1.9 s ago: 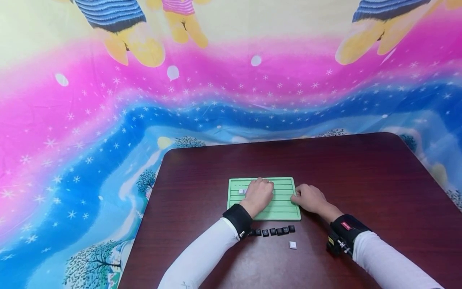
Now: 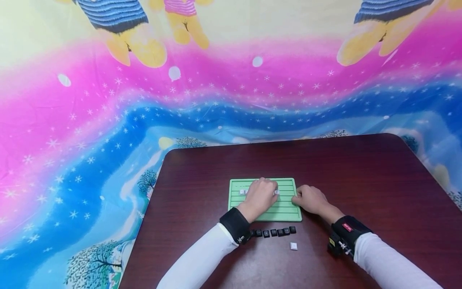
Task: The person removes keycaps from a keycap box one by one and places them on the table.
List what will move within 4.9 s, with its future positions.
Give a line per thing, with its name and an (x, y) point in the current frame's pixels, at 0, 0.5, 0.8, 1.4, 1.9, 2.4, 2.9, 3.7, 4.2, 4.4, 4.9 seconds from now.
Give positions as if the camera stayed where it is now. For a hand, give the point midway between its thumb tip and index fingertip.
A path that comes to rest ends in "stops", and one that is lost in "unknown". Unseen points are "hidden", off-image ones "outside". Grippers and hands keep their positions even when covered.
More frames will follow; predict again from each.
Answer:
white keycap: (277, 193) (277, 199) (278, 201) (280, 206) (281, 211) (282, 217) (286, 228) (288, 242) hidden hidden hidden
left hand: (278, 193) (280, 200) (280, 202) (282, 207) (282, 212) (284, 218) (287, 229) (289, 242) (289, 249) stops

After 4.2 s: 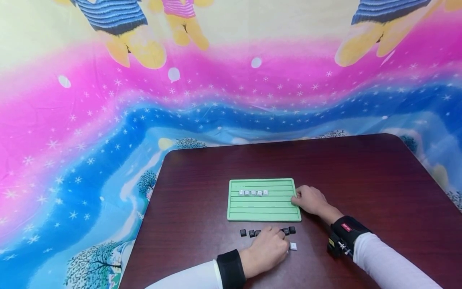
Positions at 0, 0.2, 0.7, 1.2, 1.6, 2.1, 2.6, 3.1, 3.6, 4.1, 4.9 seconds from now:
left hand: (288, 249) (288, 249) (289, 249) (288, 238) (281, 224) (274, 209) (270, 202) (268, 196) (267, 194) (269, 194) (266, 192)

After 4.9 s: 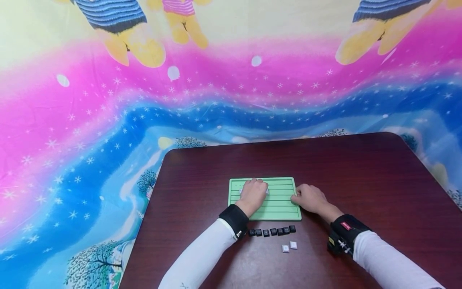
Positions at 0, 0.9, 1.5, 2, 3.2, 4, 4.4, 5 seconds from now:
white keycap: (266, 192) (267, 192) (267, 194) (265, 197) (266, 207) (268, 217) (269, 222) (272, 230)
left hand: (266, 191) (268, 190) (267, 195) (267, 197) (268, 207) (269, 219) (271, 225) (273, 231)

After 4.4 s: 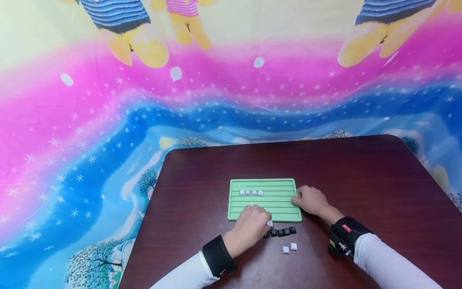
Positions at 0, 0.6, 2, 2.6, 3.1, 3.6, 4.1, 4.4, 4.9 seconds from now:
white keycap: (270, 223) (272, 231) (276, 245) stops
left hand: (271, 226) (274, 232) (277, 244) (275, 243) (278, 244) (278, 239) (277, 233) (277, 228) (275, 220)

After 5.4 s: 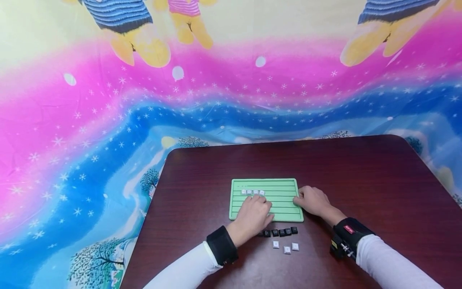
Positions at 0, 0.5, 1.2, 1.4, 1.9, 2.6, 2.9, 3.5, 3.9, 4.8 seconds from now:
left hand: (273, 213) (267, 204) (264, 196) (264, 194) (264, 191) (265, 191) (264, 191) (263, 191) (264, 192) (268, 199)

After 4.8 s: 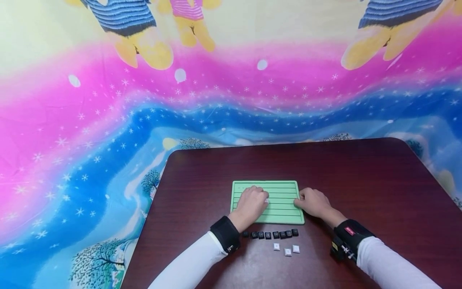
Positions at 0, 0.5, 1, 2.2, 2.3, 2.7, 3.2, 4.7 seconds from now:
white keycap: (266, 201) (266, 205) (266, 207) (268, 216) (268, 216) (270, 220) (270, 223) (268, 237)
left hand: (269, 201) (269, 205) (270, 207) (271, 217) (272, 217) (274, 220) (275, 224) (273, 238)

